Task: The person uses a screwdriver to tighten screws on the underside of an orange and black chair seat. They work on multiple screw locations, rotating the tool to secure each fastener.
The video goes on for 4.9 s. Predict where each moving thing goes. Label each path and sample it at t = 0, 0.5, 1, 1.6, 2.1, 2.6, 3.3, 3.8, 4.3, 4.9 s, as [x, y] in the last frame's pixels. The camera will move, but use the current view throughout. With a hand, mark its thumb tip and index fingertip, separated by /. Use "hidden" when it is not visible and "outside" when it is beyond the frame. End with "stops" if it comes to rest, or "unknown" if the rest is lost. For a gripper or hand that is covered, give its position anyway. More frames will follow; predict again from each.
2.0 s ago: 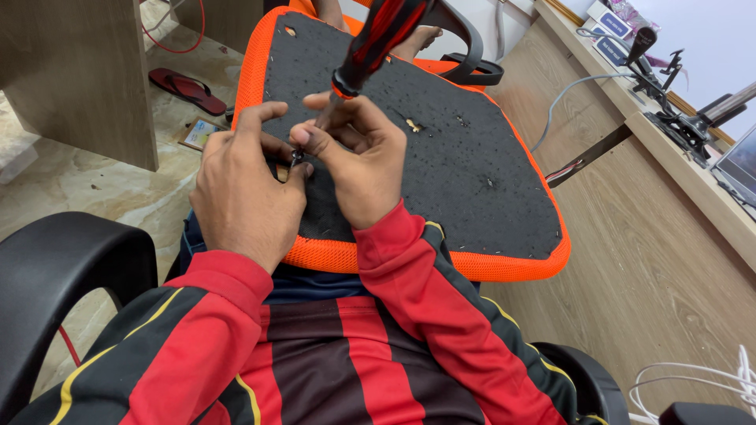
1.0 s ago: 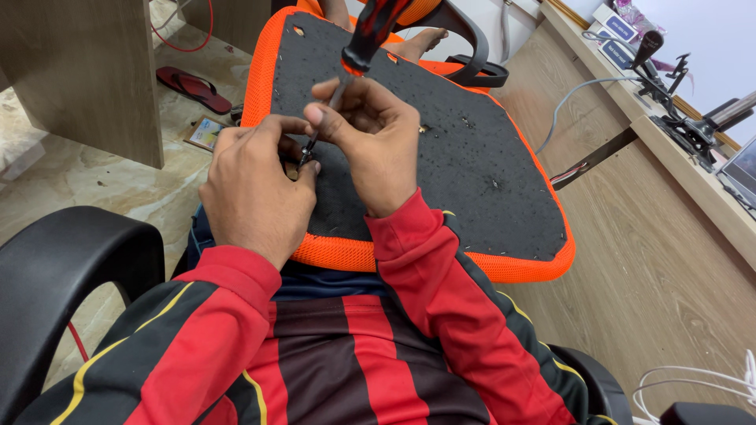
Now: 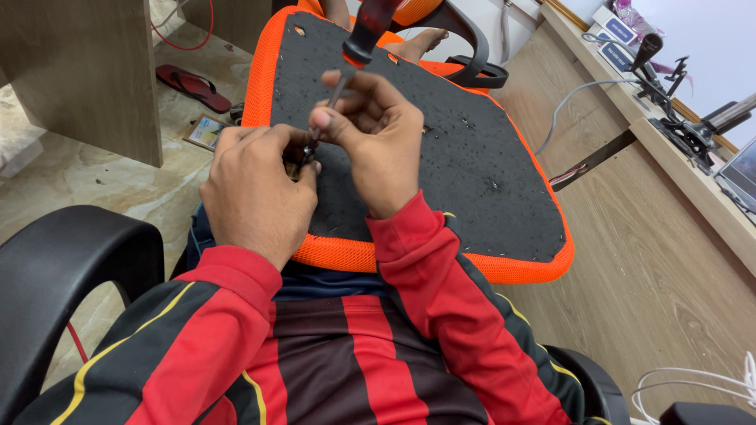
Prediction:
red and black screwdriver: [358, 52] [365, 57] [383, 69] [352, 45] [340, 45] [358, 49] [367, 55] [350, 48] [349, 50] [476, 74]
small dark screw: [306, 153] [305, 153] [304, 152] [307, 156] [307, 157] [308, 157] [307, 159] [309, 159] [311, 163] [339, 146]
left hand: [311, 167]/[299, 149] [310, 166]/[298, 148] [311, 167]/[301, 149] [315, 168]/[284, 106] [315, 168]/[289, 114] [316, 171]/[293, 113] [316, 173]/[281, 100] [316, 172]/[300, 129] [316, 172]/[305, 150] [334, 157]/[333, 145]
right hand: [316, 110]/[322, 75] [328, 115]/[332, 71] [320, 113]/[330, 76] [308, 113]/[315, 86] [310, 109]/[312, 88] [320, 103]/[324, 80] [330, 104]/[337, 65] [321, 102]/[325, 69] [316, 108]/[322, 75] [434, 108]/[439, 91]

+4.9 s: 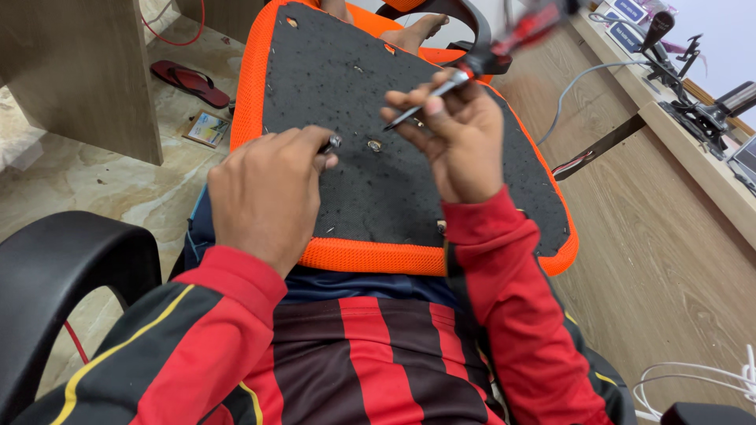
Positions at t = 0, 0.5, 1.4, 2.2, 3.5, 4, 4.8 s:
red and black screwdriver: [475, 65] [447, 84] [470, 92] [506, 110] [477, 107] [476, 111] [433, 103]
small dark screw: [332, 143] [354, 139] [384, 134] hidden hidden hidden hidden
left hand: [327, 155]/[326, 142] [371, 114]/[381, 85] [386, 144]/[382, 136] [378, 140]/[371, 112] [359, 130]/[367, 118] [365, 142]/[391, 111] [355, 131]/[374, 105]
right hand: [431, 102]/[436, 84] [411, 111]/[416, 101] [430, 105]/[437, 99] [475, 110]/[478, 105] [440, 114]/[448, 109] [436, 117]/[446, 111] [396, 124]/[405, 115]

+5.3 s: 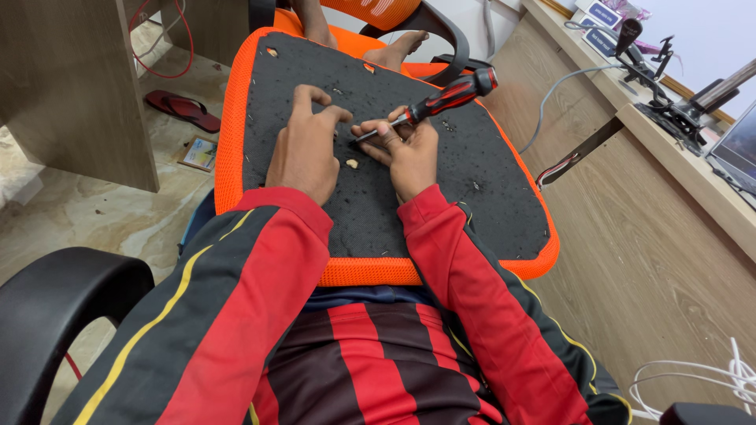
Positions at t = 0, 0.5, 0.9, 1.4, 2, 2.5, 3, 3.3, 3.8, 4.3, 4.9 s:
red and black screwdriver: [421, 110] [439, 118] [435, 120] [440, 118] [430, 105] [408, 93] [395, 91] stops
small dark screw: hidden [357, 145] [350, 139] [353, 140] [354, 154] [359, 155] [353, 160] stops
left hand: [321, 155]/[345, 121] [345, 150]/[369, 103] [347, 146]/[361, 93] [346, 146]/[357, 97] [351, 161]/[359, 99] [350, 158]/[362, 120] [324, 148]/[345, 123] [331, 145]/[346, 128] [331, 149]/[345, 120] [340, 151]/[347, 120] [345, 156]/[347, 118]
right hand: [383, 124]/[393, 119] [406, 122]/[411, 122] [404, 123]/[410, 122] [405, 120]/[410, 120] [397, 117]/[402, 114] [379, 118]/[390, 110] [363, 131]/[363, 119] [367, 132]/[366, 118] [365, 129]/[372, 121] [371, 129]/[370, 120] [373, 133]/[370, 118]

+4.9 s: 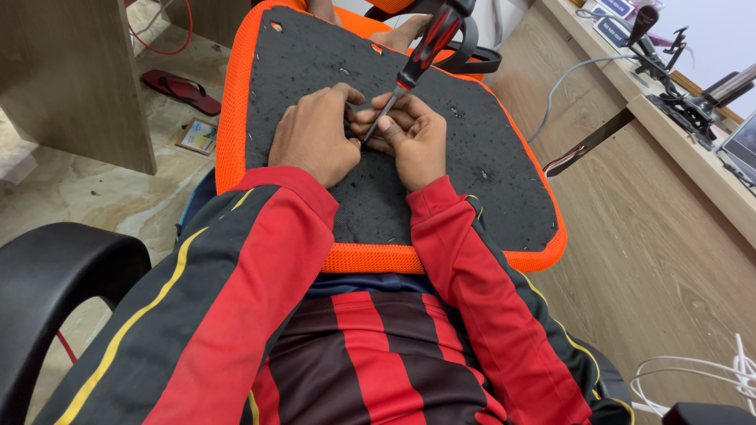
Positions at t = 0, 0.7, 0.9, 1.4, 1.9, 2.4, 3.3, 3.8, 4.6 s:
left hand: [351, 141]/[354, 101] [340, 132]/[352, 101] [342, 137]/[353, 100] [338, 140]/[341, 66] [341, 138]/[349, 84] [327, 140]/[350, 94] [325, 132]/[338, 66] [332, 121]/[334, 115] [361, 149]/[348, 77]

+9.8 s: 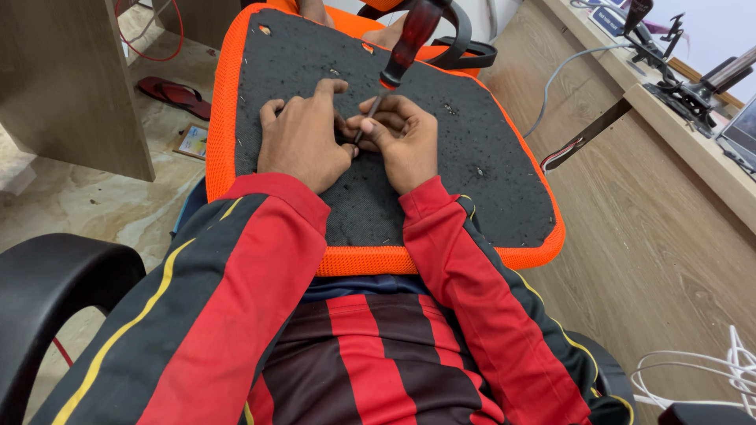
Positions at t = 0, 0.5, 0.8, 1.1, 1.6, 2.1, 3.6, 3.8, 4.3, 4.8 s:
red and black screwdriver: [391, 76] [402, 81] [398, 77] [395, 77] [402, 81] [398, 79] [389, 78] [392, 79] [410, 82] [412, 84]
left hand: [354, 148]/[338, 86] [354, 147]/[339, 85] [354, 148]/[339, 84] [354, 148]/[338, 85] [354, 149]/[340, 85] [353, 151]/[339, 87] [352, 151]/[340, 88] [353, 150]/[341, 89] [354, 152]/[342, 88] [327, 141]/[339, 94]

